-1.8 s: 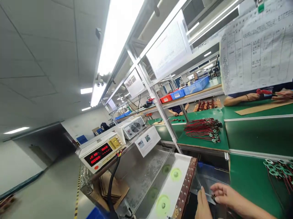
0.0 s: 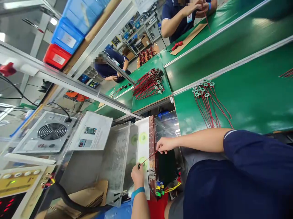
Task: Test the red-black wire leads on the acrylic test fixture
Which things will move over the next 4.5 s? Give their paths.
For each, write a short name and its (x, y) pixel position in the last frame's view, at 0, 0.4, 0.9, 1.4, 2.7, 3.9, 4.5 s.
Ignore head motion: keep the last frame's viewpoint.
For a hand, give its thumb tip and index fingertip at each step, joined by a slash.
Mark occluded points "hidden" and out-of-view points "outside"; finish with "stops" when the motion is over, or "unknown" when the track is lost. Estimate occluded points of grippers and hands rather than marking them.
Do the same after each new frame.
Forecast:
red-black wire lead with round disc: (148, 158) (149, 158) (151, 156) (147, 160) (144, 176) (147, 176) (146, 175)
left hand: (142, 164)/(140, 163) (144, 165)/(143, 162) (140, 167)/(138, 164) (159, 159)/(159, 157) (151, 183)/(151, 182) (156, 185)/(155, 184) (156, 185)/(156, 187)
right hand: (160, 152)/(158, 152) (158, 153)/(157, 153) (154, 149)/(157, 152) (153, 149)/(155, 162) (161, 159)/(162, 157) (162, 160)/(162, 157) (162, 162)/(163, 159)

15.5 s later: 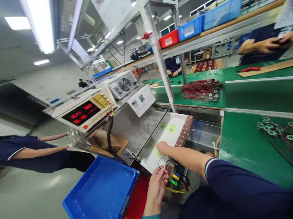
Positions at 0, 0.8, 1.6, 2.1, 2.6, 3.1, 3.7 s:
red-black wire lead with round disc: (159, 161) (159, 156) (163, 158) stops
left hand: (165, 167)/(162, 167) (173, 165)/(168, 167) (173, 170)/(168, 176) (173, 171)/(169, 177) (173, 171)/(169, 176) (172, 171)/(169, 177) (171, 172)/(171, 177)
right hand: (158, 151)/(157, 150) (173, 166)/(172, 167) (194, 132)/(193, 133) (199, 127)/(198, 128) (199, 129)/(197, 130) stops

